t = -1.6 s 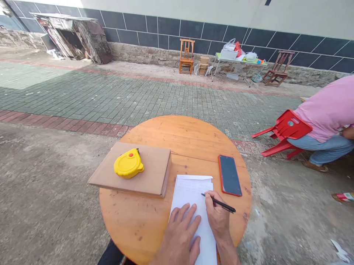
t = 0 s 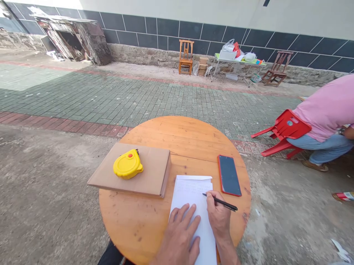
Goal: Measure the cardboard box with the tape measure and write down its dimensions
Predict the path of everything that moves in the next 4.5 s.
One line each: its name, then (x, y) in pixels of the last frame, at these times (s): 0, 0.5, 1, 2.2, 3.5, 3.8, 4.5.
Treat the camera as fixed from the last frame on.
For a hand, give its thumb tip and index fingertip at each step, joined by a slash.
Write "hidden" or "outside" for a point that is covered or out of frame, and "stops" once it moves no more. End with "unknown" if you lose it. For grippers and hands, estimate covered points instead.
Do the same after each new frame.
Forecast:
black pen: (220, 202) (220, 202) (232, 204) (224, 201) (208, 206) stops
brown cardboard box: (131, 172) (131, 172) (131, 172) (131, 172) (131, 172) (131, 172) (123, 177)
left hand: (197, 235)/(201, 219) (197, 235)/(201, 219) (197, 234)/(201, 219) (189, 228)/(198, 218) (181, 258)/(183, 239) (123, 260)/(129, 245) (101, 167)/(109, 157)
right hand: (209, 193)/(206, 198) (210, 194)/(206, 198) (220, 191)/(216, 193) (220, 194)/(214, 189) (227, 212)/(214, 198) (220, 224)/(215, 211) (120, 172)/(134, 151)

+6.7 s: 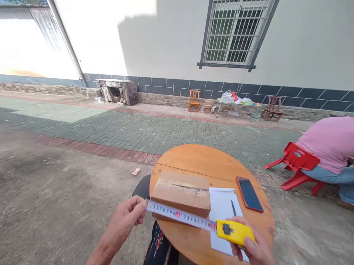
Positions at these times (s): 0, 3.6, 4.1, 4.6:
yellow tape measure: (235, 233) hidden hidden (179, 226)
left hand: (150, 200)/(144, 215) (189, 172)/(185, 176) (179, 199)/(180, 204) (185, 176)/(186, 180)

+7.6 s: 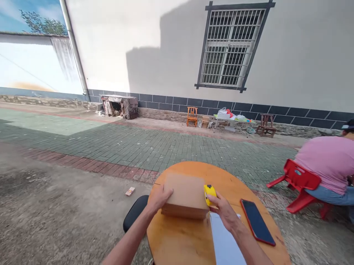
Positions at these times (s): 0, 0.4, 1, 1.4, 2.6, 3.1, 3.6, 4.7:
black pen: (248, 258) (248, 258) (248, 258) (255, 261) (262, 241) (254, 238) (257, 233) (252, 236)
yellow tape measure: (210, 194) (186, 184) (182, 184) stops
left hand: (172, 190)/(171, 188) (173, 184)/(172, 184) (187, 254)/(188, 238) outside outside (238, 264)/(242, 257) (238, 261)/(241, 256) (238, 259)/(241, 255)
right hand: (209, 196)/(204, 193) (185, 194)/(186, 180) (261, 254)/(248, 249) (257, 263)/(252, 264) (245, 234)/(243, 238) (242, 233)/(240, 238) (244, 230)/(243, 236) (240, 233)/(239, 237)

